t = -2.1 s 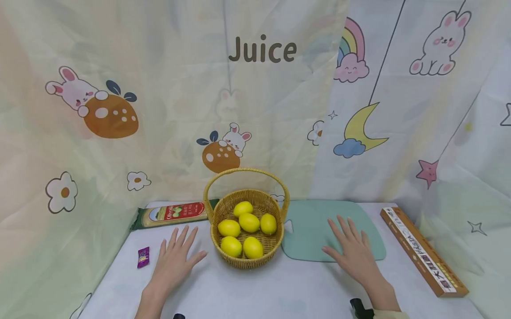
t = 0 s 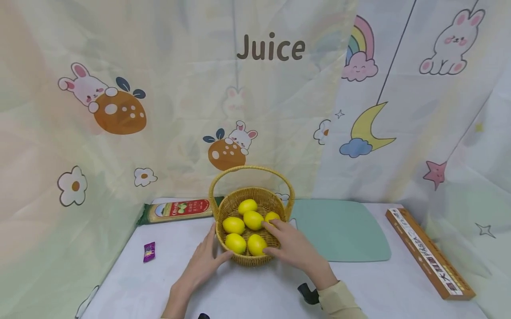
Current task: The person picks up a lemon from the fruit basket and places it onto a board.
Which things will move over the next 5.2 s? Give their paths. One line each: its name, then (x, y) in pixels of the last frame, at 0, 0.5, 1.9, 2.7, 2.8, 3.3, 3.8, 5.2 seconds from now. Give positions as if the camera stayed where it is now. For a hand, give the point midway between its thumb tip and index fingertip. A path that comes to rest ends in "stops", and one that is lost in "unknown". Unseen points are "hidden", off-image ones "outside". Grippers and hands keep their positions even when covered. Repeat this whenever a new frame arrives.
yellow lemon: (256, 245) (255, 243) (266, 233) (306, 227) (307, 224) (306, 212) (306, 208) (308, 208)
right hand: (264, 238) (253, 241) (265, 237) (305, 228) (306, 226) (309, 211) (309, 208) (294, 226)

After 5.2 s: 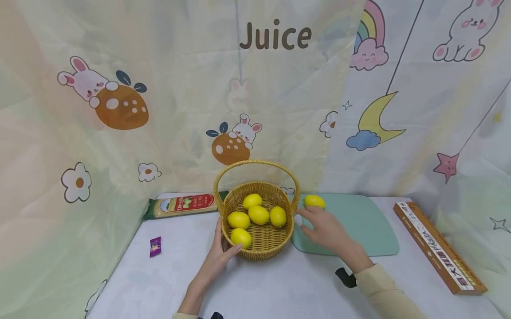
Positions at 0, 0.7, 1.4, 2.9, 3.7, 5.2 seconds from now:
yellow lemon: (241, 238) (241, 238) (241, 237) (255, 233) (291, 227) (317, 222)
right hand: (300, 222) (263, 234) (239, 238) (254, 236) (290, 229) (318, 219)

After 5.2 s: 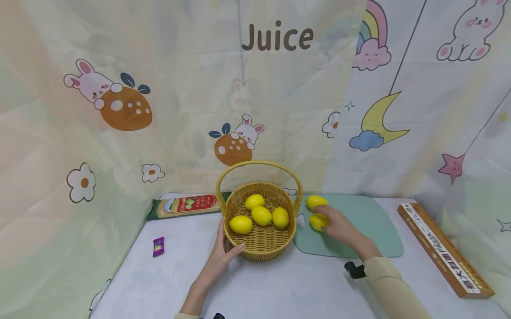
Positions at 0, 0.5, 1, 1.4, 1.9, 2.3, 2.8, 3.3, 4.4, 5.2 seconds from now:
yellow lemon: (319, 222) (321, 235) stops
yellow lemon: (280, 218) (280, 218) (280, 218) (279, 219) (279, 219) (274, 221) (272, 227) (272, 226) (306, 220) (323, 213)
right hand: (320, 220) (309, 219) (290, 223) (276, 222) (273, 217) (271, 221) (271, 225) (271, 227) (306, 221) (326, 215)

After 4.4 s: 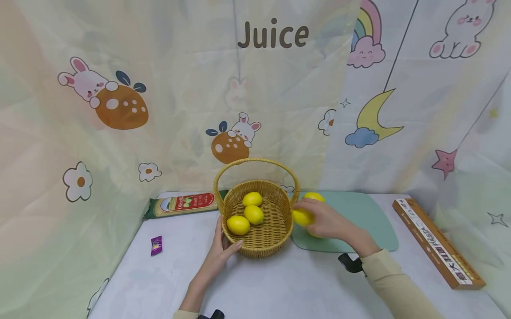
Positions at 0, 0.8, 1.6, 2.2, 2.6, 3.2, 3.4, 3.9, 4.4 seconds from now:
yellow lemon: (303, 216) (320, 210) (318, 214) stops
right hand: (303, 217) (323, 212) (325, 213) (311, 207) (301, 210) (273, 215) (267, 215) (256, 220) (251, 222)

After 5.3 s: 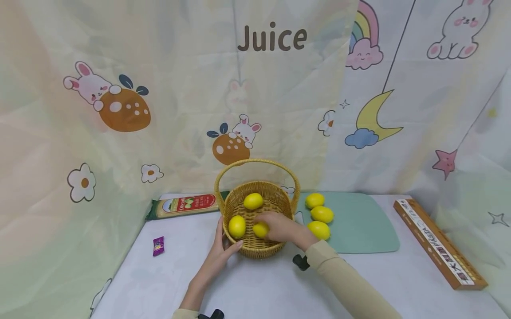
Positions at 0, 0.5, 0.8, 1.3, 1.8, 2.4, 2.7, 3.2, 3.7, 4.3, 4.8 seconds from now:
yellow lemon: (261, 229) (270, 230) (277, 228) (300, 219) (324, 206) (333, 199) (335, 203) (335, 203) (335, 202) (333, 198) (334, 195)
right hand: (261, 230) (268, 233) (276, 230) (299, 222) (325, 207) (336, 200) (338, 203) (337, 204) (339, 202) (333, 201) (320, 207)

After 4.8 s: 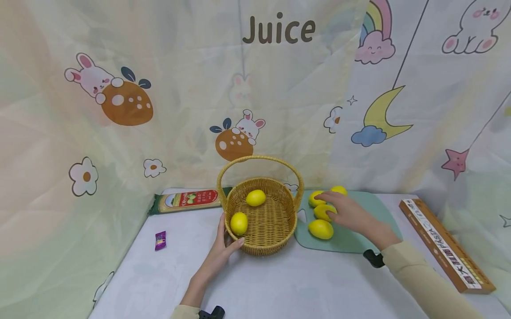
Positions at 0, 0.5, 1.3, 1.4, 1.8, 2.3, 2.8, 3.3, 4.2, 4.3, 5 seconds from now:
yellow lemon: (239, 223) (239, 223) (239, 223) (239, 223) (239, 223) (239, 227) (242, 231) (246, 234) (263, 229) (266, 230) (290, 223)
right hand: (324, 206) (299, 214) (262, 223) (260, 223) (248, 225) (240, 230) (236, 233) (244, 236) (261, 231) (265, 231) (290, 224)

